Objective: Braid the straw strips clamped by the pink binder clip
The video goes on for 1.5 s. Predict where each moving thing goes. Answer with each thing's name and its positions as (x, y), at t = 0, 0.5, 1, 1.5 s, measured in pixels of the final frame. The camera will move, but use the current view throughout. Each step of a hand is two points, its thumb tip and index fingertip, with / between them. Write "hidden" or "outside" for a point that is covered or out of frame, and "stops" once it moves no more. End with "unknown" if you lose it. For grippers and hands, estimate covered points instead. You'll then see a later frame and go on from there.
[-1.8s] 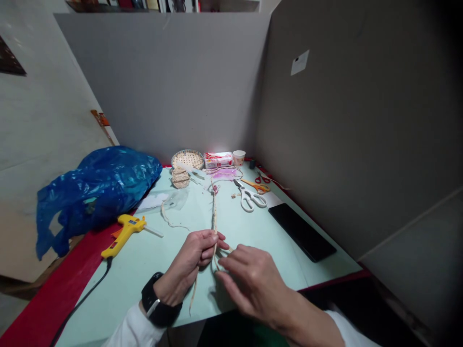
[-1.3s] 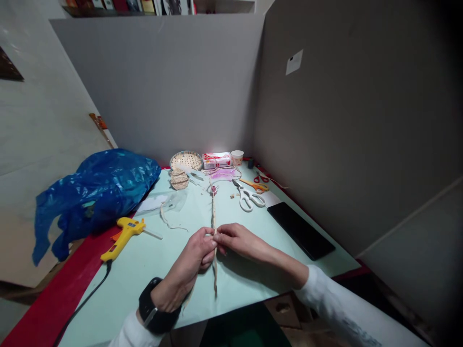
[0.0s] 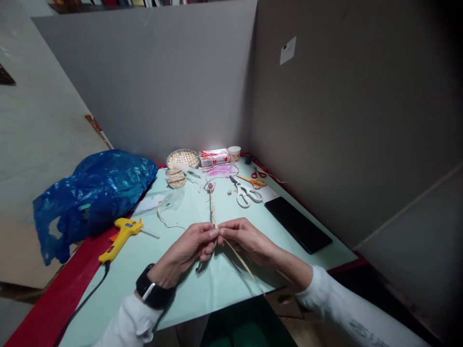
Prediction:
left hand: (222, 231)/(219, 235) (226, 237)/(218, 238) (221, 235)/(217, 237) (215, 242)/(214, 244)
right hand: (217, 232)/(220, 243) (222, 236)/(222, 232) (222, 233)/(220, 236) (214, 233)/(219, 242)

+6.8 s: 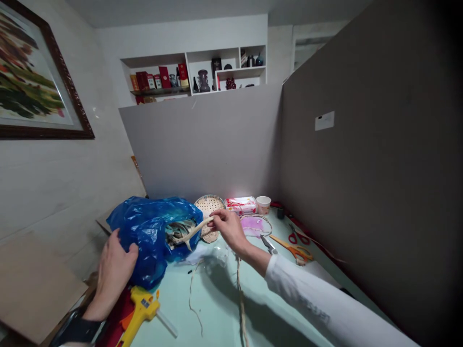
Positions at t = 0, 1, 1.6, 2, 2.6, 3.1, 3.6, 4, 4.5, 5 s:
pale straw husk strip: (195, 230) (196, 236) (192, 230) (191, 231) (191, 232) (191, 229) (188, 233) (192, 241) (200, 243) (202, 239)
left hand: (131, 240)/(116, 228) (197, 244)/(197, 252) (192, 240)/(192, 250) (191, 242)/(191, 250) (192, 243)/(192, 250) (190, 242)/(190, 251) (191, 244)/(192, 244) (195, 246)/(196, 249) (196, 249)/(196, 253) (203, 254)/(200, 252)
right hand: (215, 217)/(208, 217) (218, 209)/(219, 209) (223, 209)/(226, 206) unknown

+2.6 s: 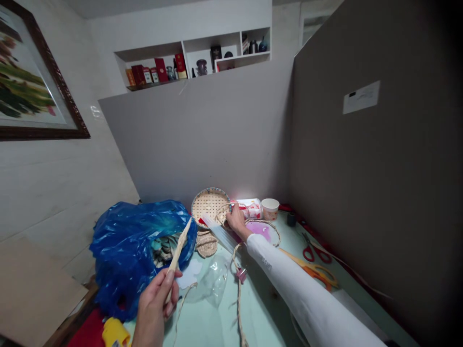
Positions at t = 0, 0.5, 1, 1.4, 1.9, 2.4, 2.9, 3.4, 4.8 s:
blue plastic bag: (139, 251) (139, 251) (139, 251) (139, 251) (139, 251) (139, 251) (139, 251) (139, 251) (131, 242)
pale straw husk strip: (179, 251) (177, 248) (173, 255) (176, 268) (186, 271) (190, 266) (187, 265) (187, 274) (153, 290)
thin wire hoop: (227, 214) (236, 215) stops
left hand: (177, 268)/(179, 274) (173, 269)/(176, 276) (174, 273)/(179, 268) (179, 278)/(182, 277) (180, 280)/(181, 283) (188, 290)/(187, 283) (184, 284)/(186, 290) (187, 292)/(186, 278) (150, 263)/(151, 241)
right hand: (226, 212)/(230, 209) (213, 227)/(216, 222) (214, 238)/(216, 231) (184, 264)/(183, 260) (183, 280)/(186, 278) (191, 261)/(197, 264) (183, 278)/(194, 286) (189, 262)/(196, 274) (169, 246)/(173, 236)

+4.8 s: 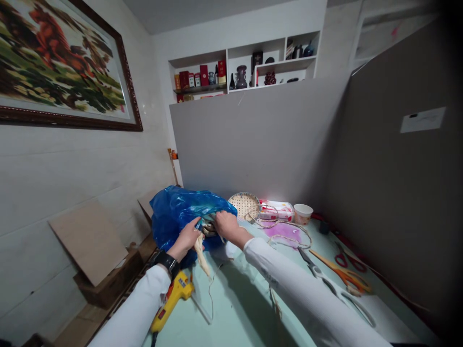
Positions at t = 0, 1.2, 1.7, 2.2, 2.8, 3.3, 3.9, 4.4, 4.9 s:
blue plastic bag: (184, 216) (184, 216) (187, 221) (187, 221) (184, 224) stops
long pale straw strip: hidden (226, 212) (225, 235) (218, 235) (257, 235) (282, 259) (334, 321) (313, 325) (311, 322)
right hand: (214, 225)/(216, 218) (234, 217)/(232, 216) (241, 243)/(235, 240) (235, 246)/(233, 241) (280, 249)/(279, 253) (287, 261)/(278, 250) (321, 251)/(313, 245) (315, 254)/(308, 262) (311, 256)/(305, 257)

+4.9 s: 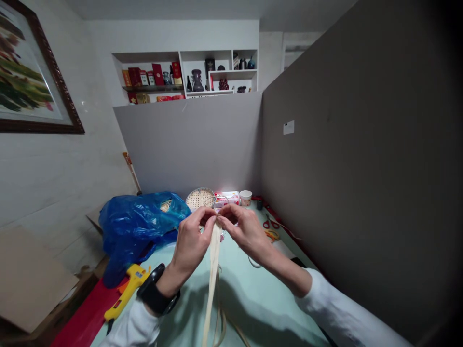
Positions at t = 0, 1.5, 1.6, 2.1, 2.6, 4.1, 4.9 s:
long pale straw strip: (215, 254) (244, 261) (242, 260) (234, 261) (237, 259) (340, 276) (314, 265)
left hand: (215, 217)/(218, 217) (223, 216)/(223, 223) (226, 215)/(225, 221) (227, 215)/(225, 220) (226, 214)/(223, 220) (199, 205)/(201, 205) (267, 213)/(268, 214)
right hand: (219, 217)/(217, 219) (226, 218)/(224, 219) (227, 217)/(225, 219) (229, 219)/(227, 220) (227, 217)/(225, 216) (305, 196)/(303, 194) (275, 219)/(276, 218)

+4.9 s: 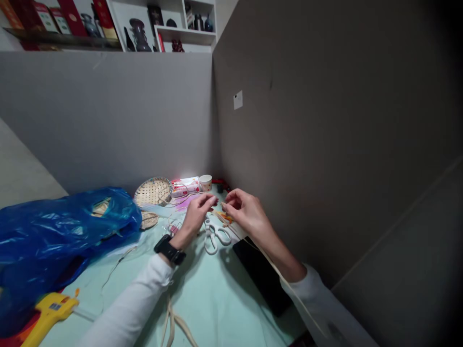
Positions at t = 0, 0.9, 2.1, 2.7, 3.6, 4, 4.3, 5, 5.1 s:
long pale straw strip: (257, 248) (211, 283) (179, 299) (195, 271) (185, 268) (183, 265) (190, 264) (177, 263) (180, 265)
left hand: (217, 200)/(219, 200) (171, 243)/(169, 250) (168, 250)/(167, 250) (170, 239)/(169, 239) (175, 224)/(173, 224) (181, 229)/(181, 226) (183, 226)/(181, 227) (187, 250)/(183, 254) (188, 259)/(183, 262)
right hand: (222, 206)/(224, 205) (165, 256)/(171, 258) (157, 268)/(174, 265) (171, 245)/(177, 245) (172, 234)/(180, 230) (177, 232)/(184, 233) (182, 227)/(188, 228) (182, 210)/(186, 218) (185, 206)/(188, 215)

